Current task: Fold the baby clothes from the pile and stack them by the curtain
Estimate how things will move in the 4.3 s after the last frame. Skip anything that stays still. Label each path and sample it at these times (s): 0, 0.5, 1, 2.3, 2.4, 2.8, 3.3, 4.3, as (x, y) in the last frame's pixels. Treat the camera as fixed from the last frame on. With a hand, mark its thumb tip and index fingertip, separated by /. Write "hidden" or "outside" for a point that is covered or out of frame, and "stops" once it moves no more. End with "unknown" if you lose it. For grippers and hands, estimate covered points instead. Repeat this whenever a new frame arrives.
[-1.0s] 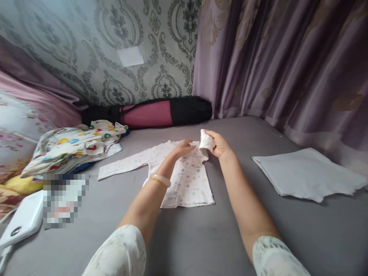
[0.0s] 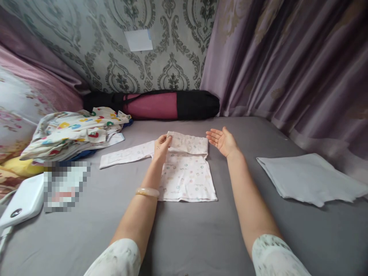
white patterned long-sleeved baby shirt: (186, 167) (185, 167) (184, 167) (182, 167) (182, 167) (183, 166) (183, 165) (178, 166)
left hand: (172, 137)/(172, 137) (164, 143)/(162, 140) (162, 147)/(164, 137) (177, 148)/(172, 143) (177, 148)/(171, 142) (175, 148)/(167, 142) (177, 150)/(169, 142) (220, 195)/(211, 175)
right hand: (223, 127)/(211, 131) (198, 145)/(197, 139) (197, 148)/(202, 141) (183, 149)/(187, 141) (186, 149)/(191, 140) (196, 148)/(202, 140) (203, 145)/(203, 140) (205, 154)/(206, 152)

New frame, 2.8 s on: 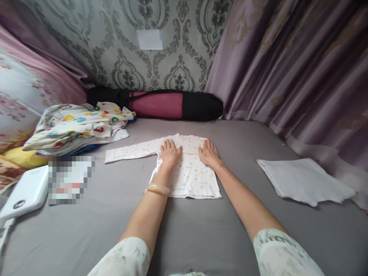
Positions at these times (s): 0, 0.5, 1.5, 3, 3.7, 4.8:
left hand: (180, 147)/(172, 141) (182, 149)/(174, 141) (225, 193)/(215, 175) (171, 153)/(175, 153) (186, 158)/(179, 149) (162, 192)/(163, 193)
right hand: (200, 148)/(206, 141) (207, 145)/(207, 141) (209, 154)/(209, 152) (204, 162)/(204, 153) (199, 161)/(200, 152) (157, 176)/(157, 163)

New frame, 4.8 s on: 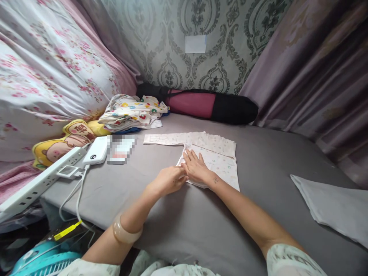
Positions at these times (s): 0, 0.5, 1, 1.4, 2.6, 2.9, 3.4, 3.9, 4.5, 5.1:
left hand: (187, 177)/(186, 178) (154, 139)/(150, 138) (153, 138)/(150, 138) (154, 118)/(152, 117) (207, 120)/(207, 123) (191, 124)/(194, 124) (193, 144)/(196, 135) (191, 142)/(192, 135) (202, 141)/(205, 136) (202, 142)/(201, 138)
right hand: (182, 164)/(183, 154) (170, 186)/(164, 173) (193, 139)/(191, 138) (188, 143)/(189, 138) (215, 134)/(207, 138) (221, 133)/(212, 135) (220, 143)/(218, 134) (223, 145)/(222, 136) (225, 143)/(223, 136) (206, 146)/(204, 140)

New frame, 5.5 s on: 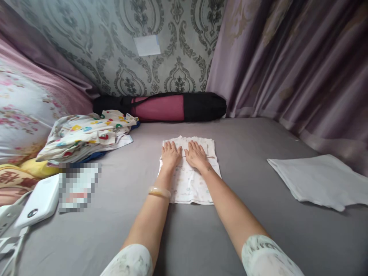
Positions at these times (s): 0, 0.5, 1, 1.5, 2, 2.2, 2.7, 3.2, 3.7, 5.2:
left hand: (180, 147)/(172, 142) (177, 146)/(167, 142) (177, 146)/(167, 142) (189, 148)/(183, 141) (172, 148)/(170, 146) (164, 152)/(162, 153) (165, 156)/(162, 158) (164, 158)/(161, 159) (176, 144)/(177, 143) (174, 207)/(184, 195)
right hand: (186, 149)/(189, 142) (190, 148)/(196, 141) (196, 146)/(202, 140) (196, 147)/(202, 140) (195, 146)/(202, 140) (191, 143)/(194, 139) (165, 142)/(162, 144) (166, 140)/(164, 140) (189, 144)/(193, 138) (219, 202)/(204, 201)

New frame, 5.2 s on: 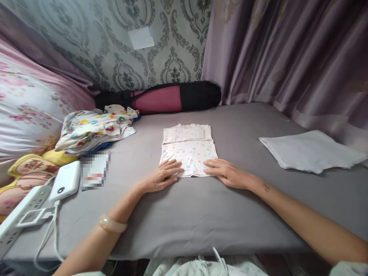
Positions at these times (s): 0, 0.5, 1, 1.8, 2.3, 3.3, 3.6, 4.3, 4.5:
white patterned long-sleeved baby shirt: (188, 150) (188, 151) (189, 151) (188, 140) (189, 135) stops
left hand: (176, 179)/(185, 170) (160, 177)/(168, 176) (162, 173)/(168, 172) (161, 136)/(162, 140) (165, 129)/(166, 130) (165, 128)/(164, 130) (165, 127)/(164, 129) (172, 130)/(169, 128) (184, 132)/(182, 126)
right hand: (215, 173)/(203, 173) (223, 173)/(213, 172) (221, 170)/(211, 167) (214, 134)/(214, 139) (210, 126)/(211, 129) (209, 125)/(212, 129) (210, 124)/(213, 128) (206, 121)/(211, 124) (188, 131)/(186, 126)

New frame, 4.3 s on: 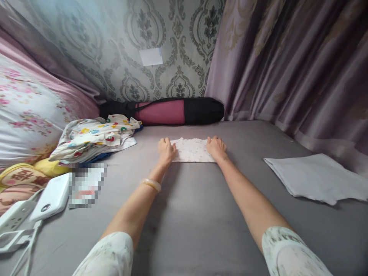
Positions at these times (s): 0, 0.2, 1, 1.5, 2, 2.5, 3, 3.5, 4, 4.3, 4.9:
left hand: (174, 144)/(170, 141) (185, 147)/(184, 140) (186, 149)/(184, 143) (183, 147)/(177, 142) (176, 147)/(171, 143) (175, 146)/(170, 141) (180, 148)/(175, 143) (185, 147)/(180, 142) (189, 149)/(185, 143) (186, 147)/(183, 141) (186, 148)/(186, 143)
right hand: (209, 138)/(213, 140) (190, 146)/(188, 141) (188, 150)/(187, 143) (195, 147)/(200, 141) (200, 146)/(205, 141) (201, 144)/(204, 140) (197, 147)/(201, 141) (195, 146)/(198, 140) (192, 148)/(193, 142) (188, 148)/(186, 142) (188, 149)/(186, 143)

